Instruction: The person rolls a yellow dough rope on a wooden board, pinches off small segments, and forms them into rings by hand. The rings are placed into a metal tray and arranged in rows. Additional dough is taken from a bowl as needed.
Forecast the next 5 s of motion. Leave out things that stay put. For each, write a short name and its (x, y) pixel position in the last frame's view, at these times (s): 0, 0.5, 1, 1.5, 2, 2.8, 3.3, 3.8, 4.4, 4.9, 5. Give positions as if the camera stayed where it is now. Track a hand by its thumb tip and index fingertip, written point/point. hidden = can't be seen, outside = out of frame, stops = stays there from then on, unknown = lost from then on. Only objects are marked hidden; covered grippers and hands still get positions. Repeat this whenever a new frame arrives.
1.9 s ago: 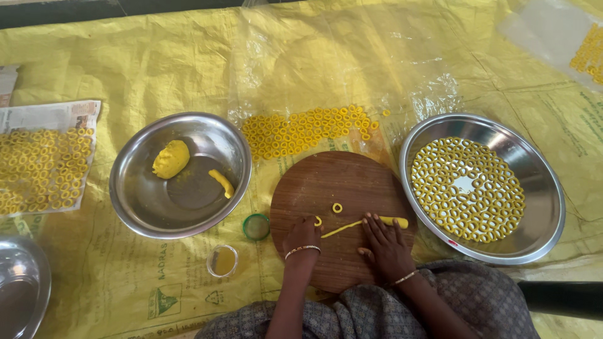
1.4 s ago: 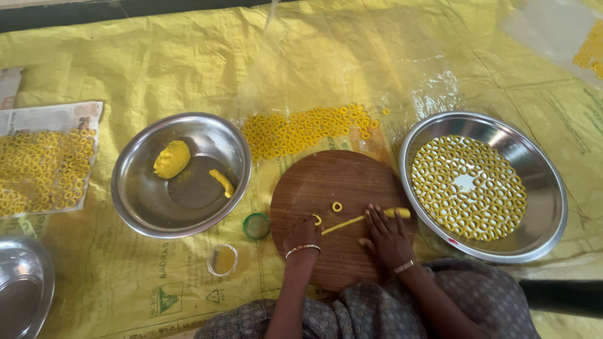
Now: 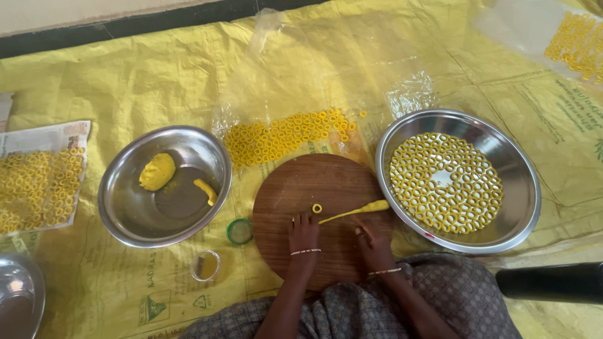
yellow dough ring: hidden hidden hidden (336, 225) (333, 226) (333, 228) (332, 226) (323, 235) (322, 239) (323, 241) (318, 240)
left hand: (311, 227)/(312, 219) (330, 223)/(328, 225) (326, 214)/(328, 221) (328, 216)/(327, 215) (329, 216)/(330, 217) (333, 221)/(334, 220) (332, 223)/(328, 217) (321, 229)/(321, 228) (318, 232)/(321, 232) (319, 235)/(316, 234) (314, 236)/(312, 233)
right hand: (358, 234)/(355, 220) (334, 238)/(337, 227) (341, 232)/(338, 228) (346, 226)/(341, 220) (343, 225)/(339, 221) (345, 228)/(343, 219) (339, 230)/(336, 223) (337, 238)/(335, 232) (329, 239)/(326, 236) (325, 237)/(321, 232) (328, 233)/(323, 225)

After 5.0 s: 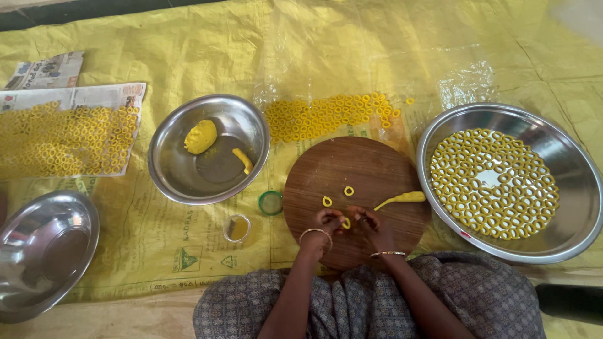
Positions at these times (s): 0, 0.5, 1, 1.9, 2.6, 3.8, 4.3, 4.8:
yellow dough rope: (402, 198) (396, 198) (395, 198) (402, 196) (409, 195) (420, 196) (411, 193) (411, 193)
yellow dough ring: (346, 223) (316, 217) stops
yellow dough ring: hidden hidden hidden hidden (391, 206) (366, 208) (357, 213) (358, 213)
left hand: (343, 217)/(341, 215) (313, 215)/(313, 211) (360, 216)/(359, 207) (385, 196)/(380, 200) (386, 199)/(384, 199) (366, 203)/(364, 199) (350, 208)/(351, 207) (356, 210)/(356, 210)
right hand: (357, 217)/(353, 209) (412, 212)/(404, 203) (399, 218)/(395, 213) (399, 213)/(397, 208) (398, 207)/(398, 204) (396, 205)/(400, 198) (366, 215)/(362, 211) (363, 213)/(361, 208)

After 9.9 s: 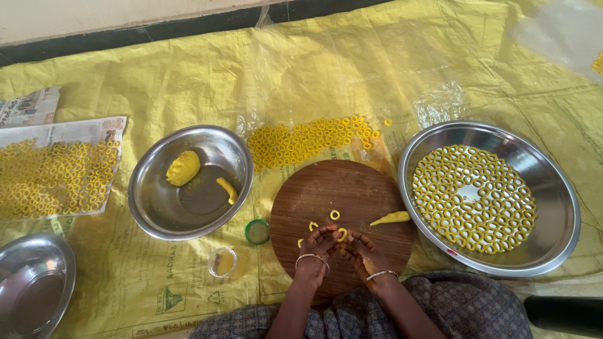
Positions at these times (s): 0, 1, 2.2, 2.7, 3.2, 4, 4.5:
yellow dough ring: (341, 234) (344, 235) (491, 190) (483, 188) stops
left hand: (337, 235)/(335, 227) (339, 231)/(340, 231) (343, 245)/(342, 240) (346, 242)/(346, 239) (350, 239)/(351, 238) (348, 240)/(349, 239) (345, 234)/(346, 233)
right hand: (352, 237)/(347, 232) (352, 237)/(349, 235) (499, 191)/(496, 184) (489, 189)/(488, 184) (492, 188)/(489, 180) (492, 191)/(486, 187) (493, 187)/(488, 181)

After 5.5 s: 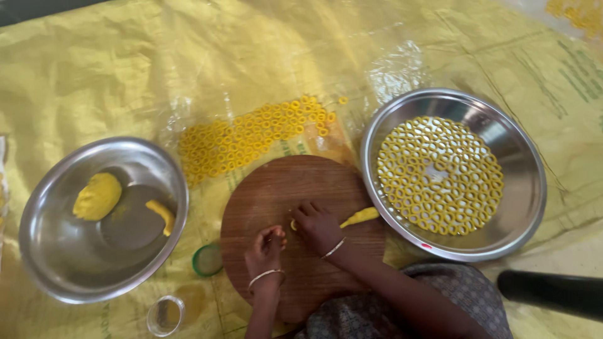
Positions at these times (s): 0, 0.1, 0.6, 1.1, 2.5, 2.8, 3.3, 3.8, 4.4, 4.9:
round yellow dough ring: (295, 225) (298, 220) (467, 179) (434, 179) stops
right hand: (296, 225)/(294, 216) (302, 218)/(303, 211) (459, 172)/(463, 171) (440, 177)/(445, 176) (449, 176)/(445, 171) (448, 179)/(439, 176) (449, 180)/(441, 176) (448, 178)/(440, 176) (448, 178)/(440, 177) (443, 181)/(442, 178)

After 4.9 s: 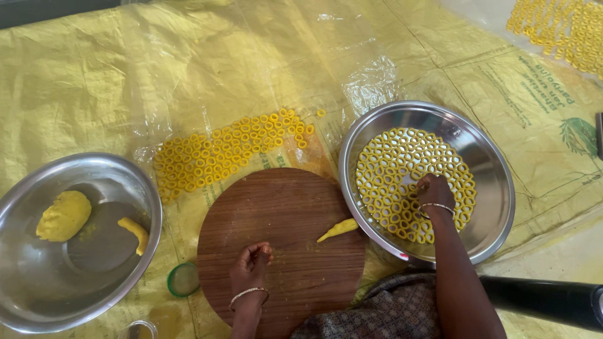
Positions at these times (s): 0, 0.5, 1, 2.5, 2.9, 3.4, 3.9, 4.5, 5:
teardrop-shaped yellow dough ring: hidden hidden hidden hidden (253, 263) (437, 179) (419, 180) stops
left hand: (266, 247)/(268, 246) (264, 247)/(267, 245) (264, 248)/(267, 246) (213, 250)/(225, 246) (215, 249)/(225, 245) (228, 243)/(233, 240) (238, 243)/(243, 241) stops
right hand: (420, 190)/(418, 187) (423, 189)/(416, 185) (426, 189)/(416, 185) (257, 271)/(247, 261) (259, 263)/(252, 254) (423, 176)/(426, 171) (411, 181)/(415, 177) stops

